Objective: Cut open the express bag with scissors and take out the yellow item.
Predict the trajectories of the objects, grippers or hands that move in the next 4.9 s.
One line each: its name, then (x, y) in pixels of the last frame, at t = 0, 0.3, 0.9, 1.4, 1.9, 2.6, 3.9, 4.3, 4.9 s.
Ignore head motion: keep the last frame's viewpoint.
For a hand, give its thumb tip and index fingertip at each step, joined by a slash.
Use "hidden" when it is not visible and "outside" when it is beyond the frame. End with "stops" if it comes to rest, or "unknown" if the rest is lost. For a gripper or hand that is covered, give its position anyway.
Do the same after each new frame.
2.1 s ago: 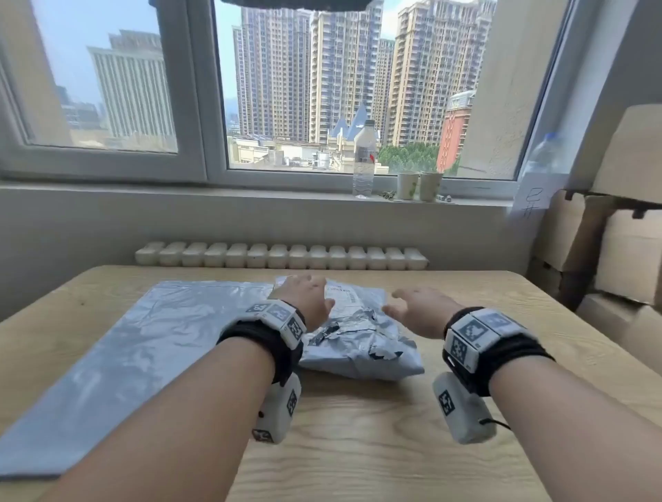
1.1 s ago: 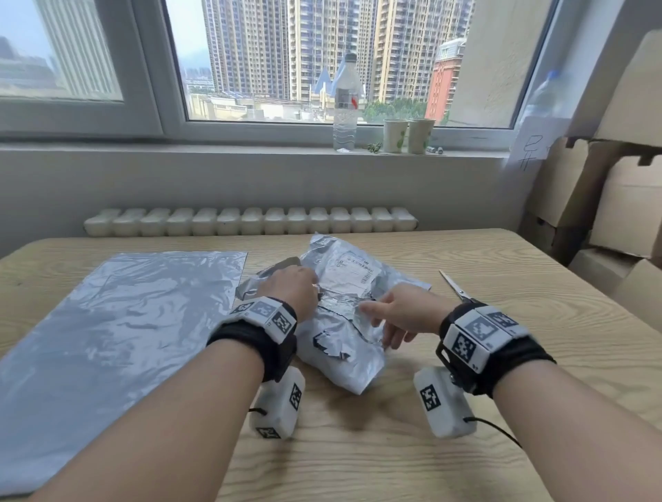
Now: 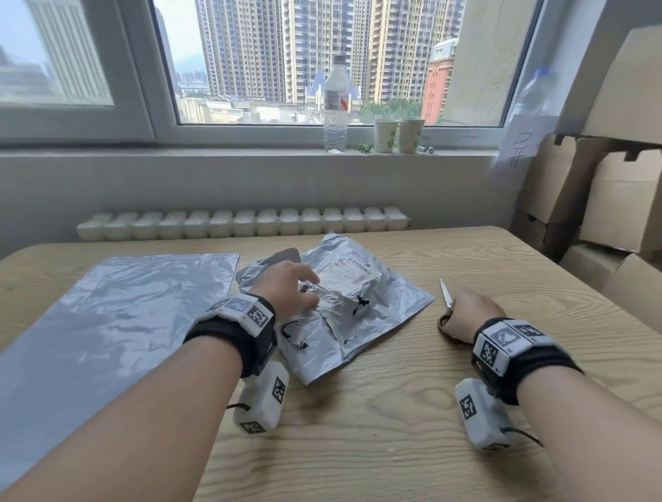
crumpled grey express bag: (333, 302) (335, 304) (333, 300) (330, 294) (325, 289) (328, 287) (318, 287) (321, 284) (308, 300)
black-handled scissors: (449, 305) (438, 320) (401, 321) (361, 337) (337, 325) (321, 318) (318, 303) (303, 302) (309, 297)
left hand: (321, 297)/(319, 283) (317, 298)/(318, 299) (324, 334)/(313, 311) (311, 299)/(304, 307) (308, 303)/(304, 305) (302, 299)/(300, 301) (282, 293)/(278, 300) (283, 293)/(278, 296) (260, 288)/(256, 284)
right hand: (446, 321)/(455, 313) (435, 330)/(448, 330) (384, 321)/(394, 336) (354, 319)/(354, 353) (330, 307)/(332, 332) (316, 298)/(319, 330) (311, 284)/(315, 318) (295, 286)/(298, 306) (299, 273)/(304, 310)

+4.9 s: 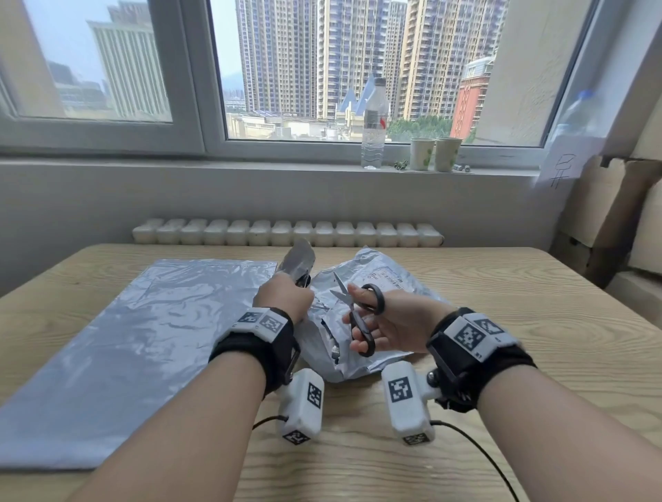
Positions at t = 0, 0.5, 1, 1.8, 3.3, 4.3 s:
crumpled grey express bag: (346, 311) (334, 320) (325, 326) (383, 313) (337, 310) (333, 306)
black-handled scissors: (355, 307) (364, 318) (357, 325) (495, 316) (491, 334) (491, 334)
yellow item in clear wrap: hidden (325, 344) (325, 344) (325, 344) (325, 344) (381, 316)
left hand: (301, 296)/(297, 292) (266, 285)/(246, 265) (241, 307)/(229, 274) (352, 302)/(361, 298) (343, 347)/(352, 342) (353, 378)/(364, 307)
right hand: (342, 284)/(344, 320) (346, 304)/(357, 323) (343, 310)/(356, 328) (488, 324)/(503, 328) (366, 348)/(363, 288) (365, 337)/(392, 322)

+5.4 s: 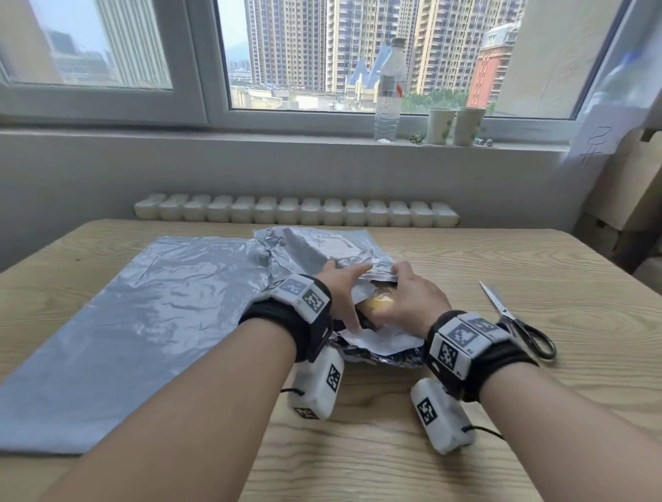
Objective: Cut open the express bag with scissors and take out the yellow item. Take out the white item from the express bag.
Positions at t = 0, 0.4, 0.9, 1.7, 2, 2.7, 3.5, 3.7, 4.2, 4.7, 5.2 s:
crumpled grey express bag: (336, 285) (334, 279) (373, 298) (408, 306) (408, 306) (408, 306) (367, 320) (366, 328) (357, 375) (362, 410) (336, 414)
yellow item in clear wrap: (379, 304) (382, 292) (418, 240) (414, 207) (466, 249) (461, 288) (456, 278) stops
left hand: (355, 333)/(370, 261) (368, 326)/(380, 268) (380, 300)/(374, 241) (412, 167)/(384, 168) (429, 234)/(406, 222) (382, 257)/(387, 252) (322, 325)/(324, 286) (315, 321)/(332, 305) (328, 305)/(331, 295) (339, 332)/(346, 323) (342, 354)/(345, 336)
right hand: (370, 312)/(392, 273) (371, 310)/(384, 265) (448, 214)/(458, 191) (419, 242)/(428, 210) (466, 253)/(472, 249) (486, 277)/(480, 271) (394, 313)/(386, 309) (391, 340)/(379, 319) (392, 369)/(411, 366) (367, 323)/(360, 331) (342, 358)/(351, 358)

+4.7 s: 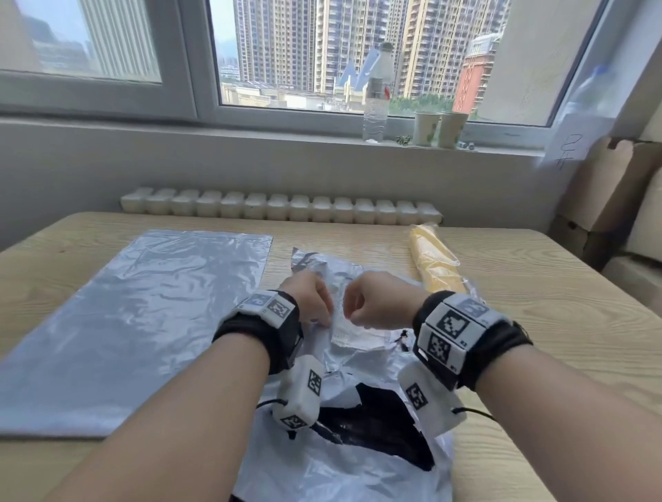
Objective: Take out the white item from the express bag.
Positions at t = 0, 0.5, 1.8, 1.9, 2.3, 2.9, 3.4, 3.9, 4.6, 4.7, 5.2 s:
crumpled grey express bag: (352, 378) (327, 382) (335, 381) (337, 381) (337, 381) (340, 381) (352, 386) (360, 391) (359, 385) (359, 383) (347, 381)
white shipping label: (357, 326) (357, 326) (344, 315) (343, 314) (343, 316) (345, 317) (356, 316) (360, 320) (360, 318) (357, 317) (342, 317)
left hand: (328, 321)/(334, 313) (330, 342)/(334, 325) (335, 351)/(336, 326) (340, 354)/(336, 327) (341, 356)/(336, 328) (339, 356)/(335, 328) (368, 356)/(328, 341) (366, 363)/(321, 336) (350, 349)/(332, 337) (336, 337)/(334, 332) (333, 339)/(333, 325)
right hand: (355, 312)/(348, 319) (331, 345)/(339, 346) (334, 332)/(352, 342) (340, 350)/(352, 347) (352, 339)/(353, 343) (349, 344)/(354, 345) (358, 348)/(371, 348) (366, 342)/(373, 345) (371, 342)/(376, 344) (362, 338)/(373, 344) (338, 332)/(351, 332)

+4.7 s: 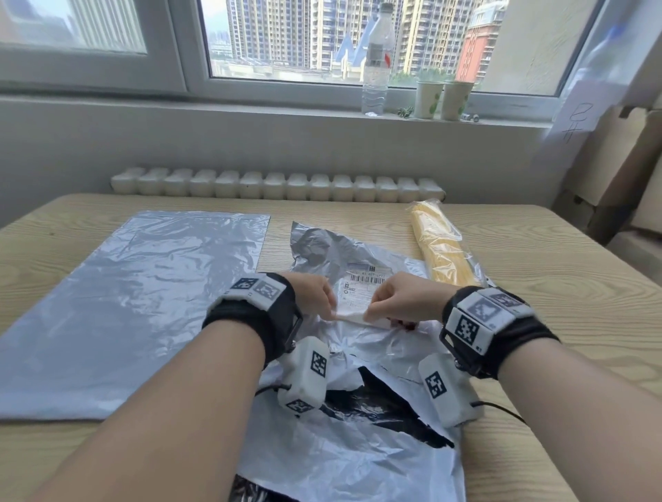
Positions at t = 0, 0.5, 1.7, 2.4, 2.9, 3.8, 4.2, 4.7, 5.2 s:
left hand: (337, 316)/(335, 311) (334, 319)/(333, 305) (369, 329)/(320, 305) (370, 337)/(327, 301) (346, 304)/(322, 305) (361, 316)/(323, 305) (368, 328)/(328, 300) (369, 330)/(328, 302) (367, 316)/(329, 306)
right hand: (363, 317)/(375, 323) (339, 311)/(352, 311) (358, 315)/(380, 317) (382, 323)/(391, 316) (361, 307)/(382, 316) (351, 296)/(382, 300) (375, 317)/(394, 305) (378, 316)/(394, 306) (379, 312)/(376, 295)

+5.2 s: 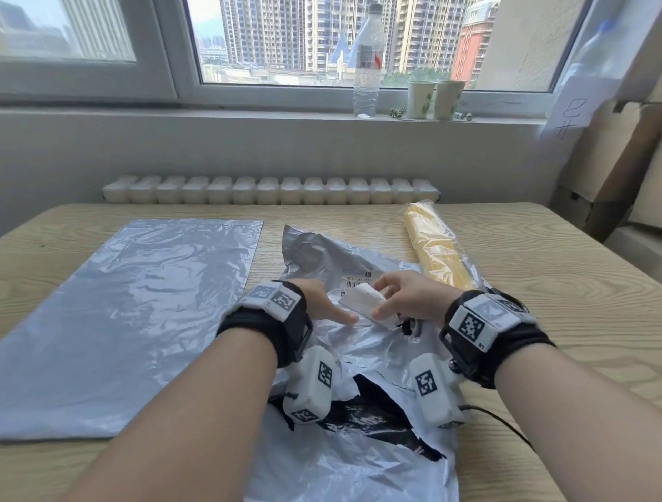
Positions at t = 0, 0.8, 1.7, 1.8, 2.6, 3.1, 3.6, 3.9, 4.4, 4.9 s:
white shipping label: (363, 298) (362, 297) (371, 298) (371, 298) (374, 296) (370, 299) (373, 302) (375, 302) stops
left hand: (360, 322)/(322, 312) (344, 317)/(317, 314) (368, 323)/(325, 301) (368, 329)/(327, 307) (365, 329)/(324, 308) (349, 303)/(337, 279) (351, 306)/(342, 266) stops
right hand: (372, 318)/(369, 300) (361, 298)/(380, 292) (375, 311)/(392, 305) (376, 309)/(393, 303) (391, 311)/(398, 299) (370, 299)/(357, 291) (357, 290)/(369, 287) (366, 290)/(378, 290) (373, 290)/(381, 292) (356, 286)/(359, 289)

